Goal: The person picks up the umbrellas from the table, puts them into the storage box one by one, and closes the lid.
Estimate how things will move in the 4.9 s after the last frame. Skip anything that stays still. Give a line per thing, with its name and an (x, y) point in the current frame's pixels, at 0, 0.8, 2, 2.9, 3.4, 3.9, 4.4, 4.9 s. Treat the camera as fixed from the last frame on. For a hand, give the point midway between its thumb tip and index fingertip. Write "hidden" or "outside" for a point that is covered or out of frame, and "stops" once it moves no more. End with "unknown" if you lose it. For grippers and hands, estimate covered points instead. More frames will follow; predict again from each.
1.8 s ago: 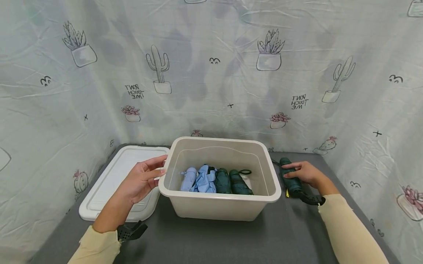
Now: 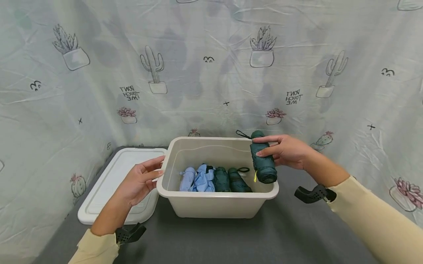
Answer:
dark green folded umbrella: (263, 157) (242, 168) (234, 179) stops
left hand: (162, 165) (163, 164) (163, 164) (161, 162) (159, 161) (151, 163) (137, 167) (130, 172)
right hand: (254, 148) (232, 161) (230, 168) (236, 162) (241, 158) (250, 160) (259, 179) (263, 193)

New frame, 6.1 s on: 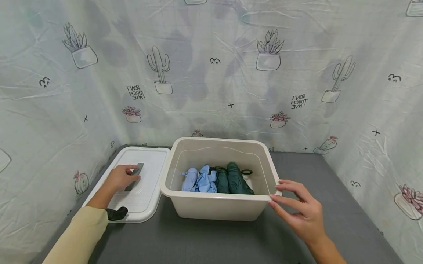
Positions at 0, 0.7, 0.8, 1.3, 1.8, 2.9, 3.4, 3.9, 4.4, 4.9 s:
white box lid with gray handle: (130, 181) (130, 180) (130, 180) (131, 181) (131, 182) (125, 176) (128, 170) (132, 164) (145, 157) (173, 155)
left hand: (134, 174) (134, 174) (134, 174) (136, 176) (136, 176) (127, 169) (128, 162) (133, 155) (146, 148) (173, 148)

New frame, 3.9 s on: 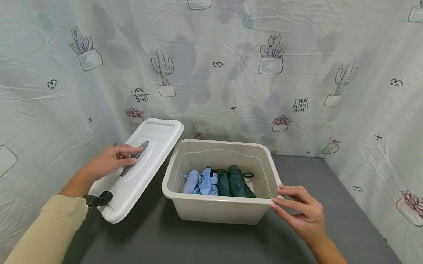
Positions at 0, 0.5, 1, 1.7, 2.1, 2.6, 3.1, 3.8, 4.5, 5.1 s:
white box lid with gray handle: (135, 165) (148, 158) (175, 156) (199, 155) (210, 156) (220, 160) (223, 163) (223, 167) stops
left hand: (135, 156) (149, 149) (175, 149) (200, 149) (211, 152) (222, 158) (225, 162) (227, 168) (227, 169) (209, 158)

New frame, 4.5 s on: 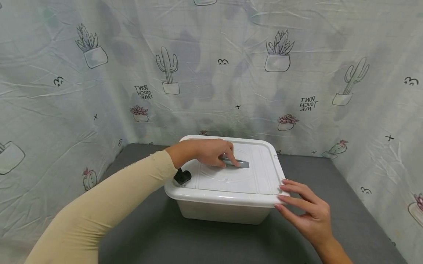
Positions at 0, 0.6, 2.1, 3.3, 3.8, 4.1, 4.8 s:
left hand: (231, 168) (213, 158) (189, 154) unknown

